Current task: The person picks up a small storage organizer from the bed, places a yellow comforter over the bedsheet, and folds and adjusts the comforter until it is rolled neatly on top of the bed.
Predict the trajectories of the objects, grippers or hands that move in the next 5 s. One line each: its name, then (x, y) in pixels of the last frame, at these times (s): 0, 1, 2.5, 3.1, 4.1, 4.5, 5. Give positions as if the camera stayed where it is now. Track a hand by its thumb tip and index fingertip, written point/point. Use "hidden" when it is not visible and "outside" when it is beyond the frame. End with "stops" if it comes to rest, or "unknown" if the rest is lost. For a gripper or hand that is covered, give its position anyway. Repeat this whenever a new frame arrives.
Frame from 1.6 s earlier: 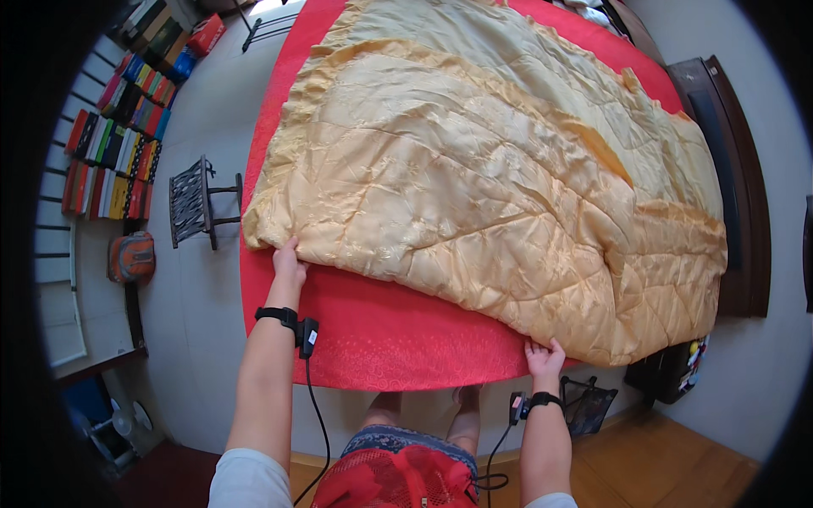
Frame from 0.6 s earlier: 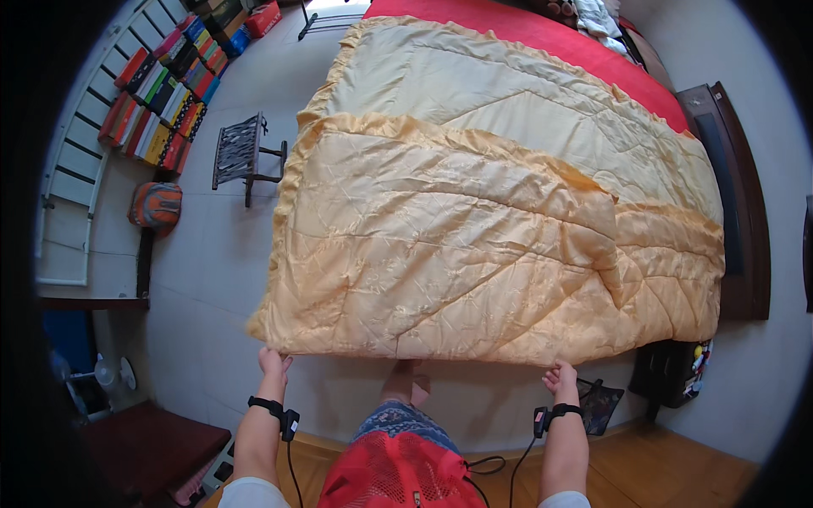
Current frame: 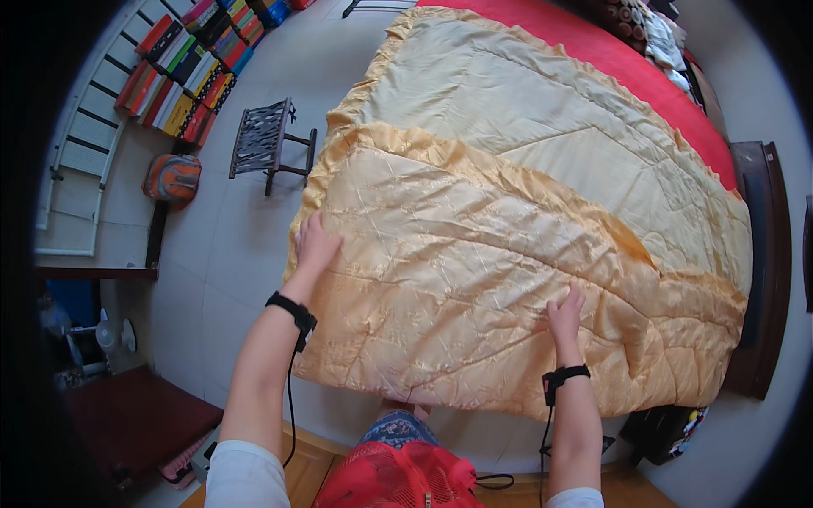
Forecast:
yellow satin comforter: (508, 218) (514, 204) (576, 242) (582, 244) (617, 253) (636, 260) (636, 260)
left hand: (338, 238)/(318, 213) (299, 126)/(288, 125) (559, 290)/(564, 259) (581, 272)/(586, 248) (657, 305)/(665, 282) (678, 344)/(686, 325) (680, 345)/(686, 330)
right hand: (556, 303)/(575, 284) (534, 226)/(542, 211) (655, 289)/(661, 273) (689, 278)/(697, 263) (697, 323)/(706, 307) (705, 368)/(712, 360) (695, 388)/(688, 392)

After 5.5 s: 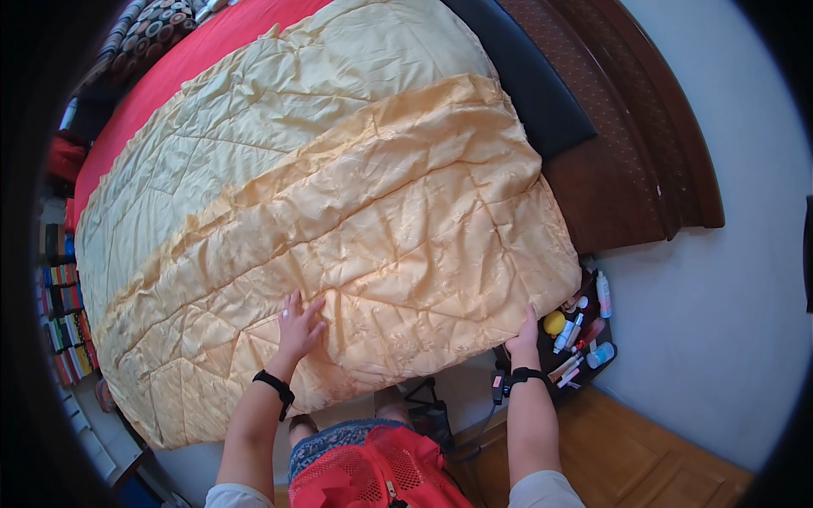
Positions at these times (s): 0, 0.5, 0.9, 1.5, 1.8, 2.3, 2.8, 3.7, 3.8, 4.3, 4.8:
yellow satin comforter: (324, 222) (317, 223) (297, 245) (283, 263) (293, 256) (290, 249) (276, 263) (259, 306) (278, 308) (284, 309) (262, 296)
left hand: (323, 325)/(321, 300) (319, 326)/(319, 304) (286, 372)/(286, 369) (295, 416)/(311, 420) (273, 415)/(280, 405) (256, 417)/(262, 408) (218, 427)/(227, 416) (289, 474)/(297, 470) (297, 479)/(305, 472) outside/(193, 489) (176, 473)/(181, 457)
right hand: (527, 304)/(518, 302) (560, 314)/(557, 305) (583, 296)/(576, 284) (617, 289)/(601, 274) (648, 279)/(640, 269) (614, 301)/(608, 296) (631, 298)/(624, 288) (695, 193)/(678, 171) (682, 195)/(667, 177) (755, 261)/(740, 231) (716, 202)/(702, 183)

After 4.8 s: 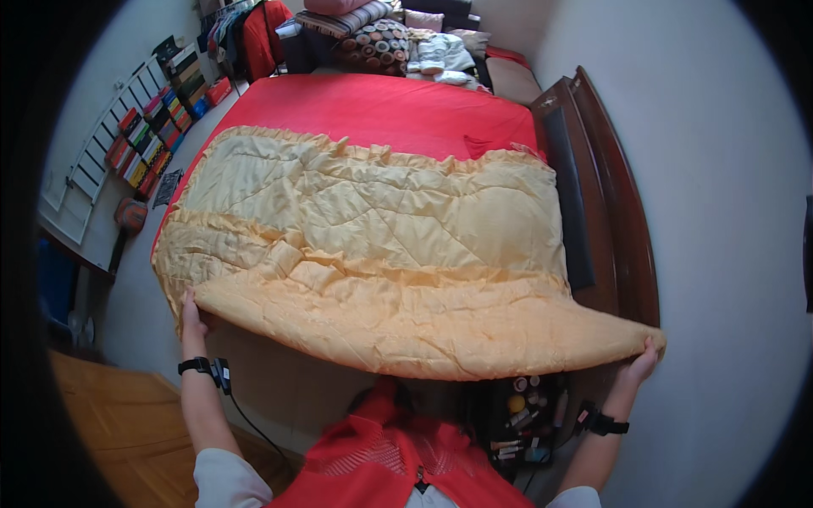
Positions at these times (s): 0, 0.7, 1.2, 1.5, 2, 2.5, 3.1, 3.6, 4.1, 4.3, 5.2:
yellow satin comforter: (381, 260) (404, 227) (400, 241) (399, 242) (409, 233) (395, 262) (400, 266) (412, 269) (406, 271) (350, 265) (350, 265)
left hand: (189, 287)/(203, 285) (256, 157)/(261, 153) (299, 299)/(301, 303) (288, 289)/(295, 288) (269, 247)/(268, 247) (281, 308)/(278, 311) (325, 222)/(328, 200) (341, 199)/(342, 193) (352, 201)/(349, 188) (381, 244)/(384, 222) (350, 334)/(352, 318)
right hand: (650, 339)/(648, 330) (604, 216)/(608, 217) (525, 328)/(523, 329) (530, 321)/(525, 321) (551, 286)/(554, 282) (519, 364)/(522, 362) (512, 255)/(521, 240) (508, 243)/(512, 237) (503, 241)/(510, 224) (472, 275)/(475, 253) (387, 341)/(388, 314)

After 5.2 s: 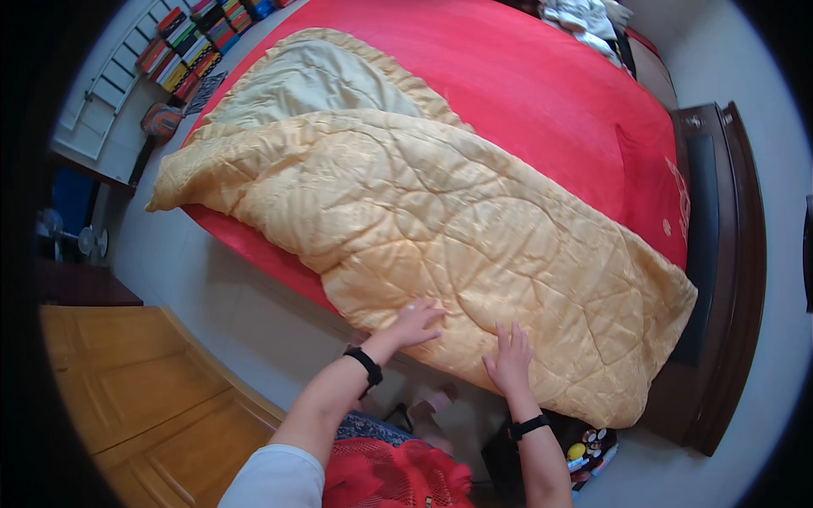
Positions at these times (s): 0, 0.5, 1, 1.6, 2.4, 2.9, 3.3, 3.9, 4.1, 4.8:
yellow satin comforter: (426, 222) (426, 222) (341, 182) (319, 179) (299, 170) (298, 156) (304, 106) (324, 104) (335, 119) (317, 122)
left hand: (437, 334)/(442, 310) (243, 285)/(243, 267) (230, 218)/(219, 187) (249, 234)/(246, 212) (203, 182)/(209, 152) (207, 137)/(212, 130) (248, 34)/(249, 25) (228, 135)/(223, 133) (236, 136)/(243, 141) (216, 113)/(224, 112)
right hand: (486, 357)/(500, 324) (324, 259)/(327, 225) (335, 276)/(341, 246) (300, 155)/(300, 139) (317, 174)/(315, 164) (319, 146)/(321, 143) (383, 53)/(388, 50) (304, 155)/(315, 144) (313, 192)/(310, 207) (323, 201)/(331, 203)

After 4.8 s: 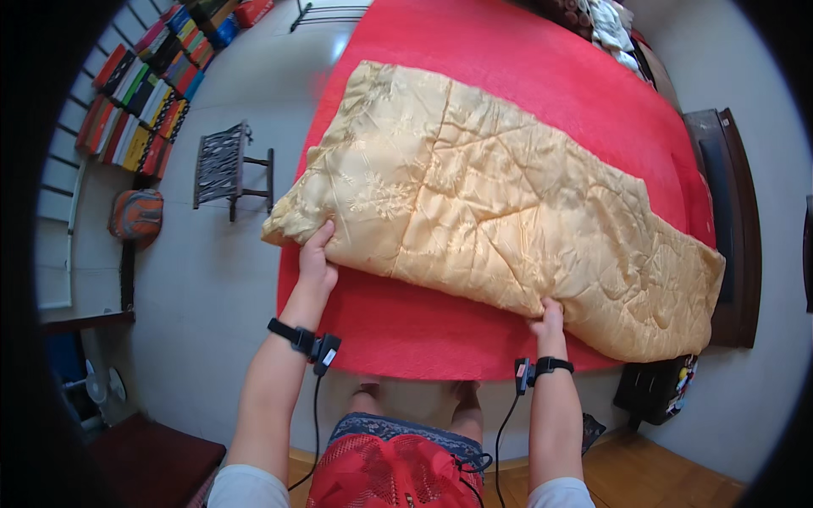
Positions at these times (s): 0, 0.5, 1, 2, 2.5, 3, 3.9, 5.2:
yellow satin comforter: (502, 210) (469, 257) (451, 266) (485, 265) (478, 226) (478, 226) (478, 226) (722, 276)
left hand: (327, 226)/(328, 217) (289, 331)/(296, 329) (267, 327)/(270, 324) (274, 348)/(265, 345) (457, 291)/(462, 257) (613, 310)/(613, 283) unknown
right hand: (541, 298)/(538, 295) (512, 351)/(506, 351) (523, 355)/(513, 356) (508, 366)/(503, 375) (585, 356)/(579, 361) (632, 376)/(628, 377) (692, 340)/(688, 341) (717, 314)/(716, 302)

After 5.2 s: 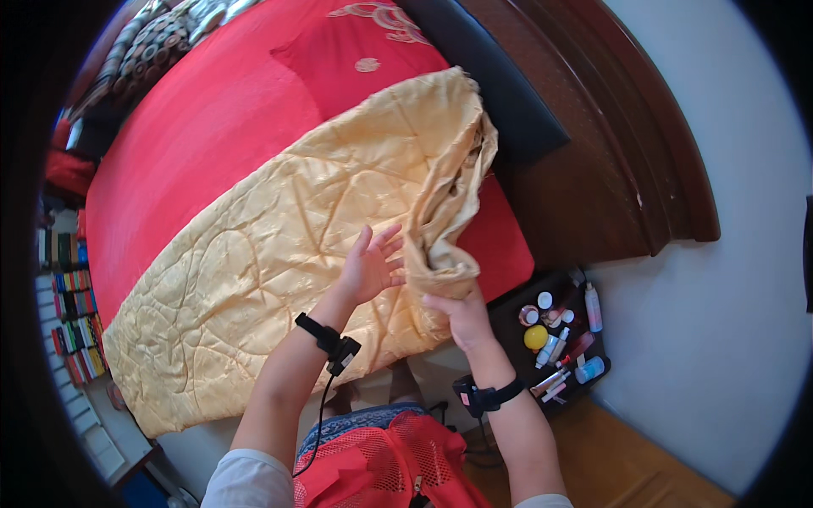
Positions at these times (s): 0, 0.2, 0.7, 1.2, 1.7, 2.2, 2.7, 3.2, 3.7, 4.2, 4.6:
yellow satin comforter: (305, 254) (260, 292) (240, 316) (250, 321) (253, 327) (249, 335) (185, 382) (198, 363) (205, 363) (203, 358) (176, 376)
left hand: (366, 227)/(402, 231) (285, 264)/(321, 261) (285, 349)/(283, 337) (277, 307)/(256, 279) (292, 363)/(274, 338) (322, 384)/(310, 355) (276, 391)/(272, 375) (225, 415)/(213, 396) (255, 412)/(234, 391) (251, 405)/(235, 382) (222, 406)/(218, 393)
right hand: (414, 305)/(428, 265) (339, 339)/(339, 313) (322, 390)/(312, 380) (330, 398)/(322, 392) (421, 326)/(436, 309) (419, 350)/(418, 331) (252, 433)/(242, 392) (245, 426)/(238, 407) (325, 378)/(336, 358) (277, 412)/(283, 389) (189, 444)/(183, 413)

